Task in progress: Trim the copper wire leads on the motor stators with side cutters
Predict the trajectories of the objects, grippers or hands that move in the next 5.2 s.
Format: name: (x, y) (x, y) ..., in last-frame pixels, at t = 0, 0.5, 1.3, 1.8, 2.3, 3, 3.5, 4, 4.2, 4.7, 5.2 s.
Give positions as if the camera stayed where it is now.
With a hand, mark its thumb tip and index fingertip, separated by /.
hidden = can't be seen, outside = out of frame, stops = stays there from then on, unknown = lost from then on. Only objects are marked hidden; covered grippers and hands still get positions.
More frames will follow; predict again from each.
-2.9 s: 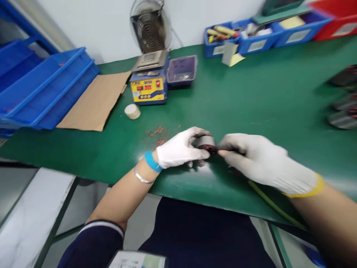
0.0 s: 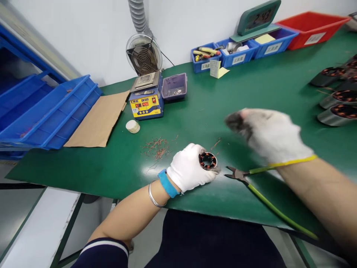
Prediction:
copper-wound motor stator: (208, 161) (202, 154) (208, 155) (205, 156) (199, 156) (200, 151) (205, 150) (208, 150) (209, 151) (208, 150) (200, 149)
green-handled side cutters: (254, 181) (254, 181) (254, 181) (254, 181) (254, 181) (261, 175) (263, 167) (239, 172) (241, 170) (239, 163) (239, 163)
left hand: (218, 168)/(206, 155) (210, 161)/(201, 152) (223, 164)/(210, 137) (218, 160)/(201, 151) (214, 159)/(197, 134) (205, 152)/(201, 150) (212, 150)/(207, 147) (212, 150)/(208, 148) (213, 150)/(208, 148) (213, 150)/(208, 150) (206, 157)/(200, 151)
right hand: (237, 117)/(227, 124) (208, 158)/(205, 152) (229, 155)/(241, 151) (220, 129)/(226, 141) (245, 166)/(242, 137) (283, 184)/(277, 172) (256, 180)/(247, 173) (240, 181)/(236, 176) (240, 180)/(233, 170) (236, 174)/(239, 174) (233, 173)/(228, 164)

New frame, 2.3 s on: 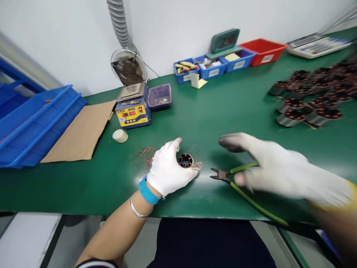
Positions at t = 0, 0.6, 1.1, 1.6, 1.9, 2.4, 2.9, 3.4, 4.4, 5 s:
copper-wound motor stator: (186, 161) (187, 156) (192, 155) (194, 154) (195, 155) (194, 154) (187, 154) (179, 154) (183, 158) (182, 159)
green-handled side cutters: (237, 181) (240, 173) (240, 166) (221, 172) (222, 170) (220, 164) (219, 164) (219, 179) (214, 173) (212, 170)
left hand: (200, 163)/(183, 140) (191, 156)/(188, 154) (197, 154)/(193, 151) (198, 154)/(194, 153) (198, 154)/(194, 152) (198, 154)/(194, 154) (193, 161)/(187, 156) (192, 153)/(178, 155) (187, 157)/(188, 162) (190, 156)/(187, 162)
right hand: (226, 166)/(221, 140) (259, 179)/(254, 169) (235, 178)/(229, 173) (222, 181)/(219, 177) (222, 179)/(218, 171) (219, 175)/(223, 174) (216, 174)/(212, 166) (220, 179)/(211, 180) (210, 174)/(206, 176) (206, 180)/(214, 180)

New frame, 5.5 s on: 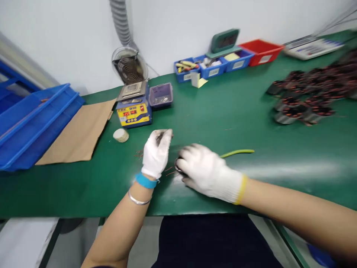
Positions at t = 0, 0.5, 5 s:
copper-wound motor stator: (181, 165) (285, 122) hidden
left hand: (169, 131)/(168, 134) (185, 141)/(178, 143) unknown
right hand: (182, 178)/(180, 169) (271, 125)/(286, 109) (307, 91)/outside

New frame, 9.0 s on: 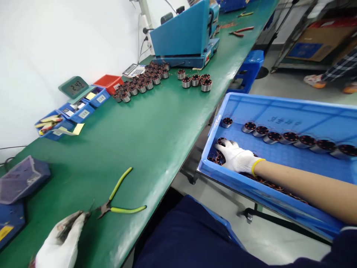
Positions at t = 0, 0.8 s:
right hand: (217, 159)/(215, 148) (217, 150)/(217, 143)

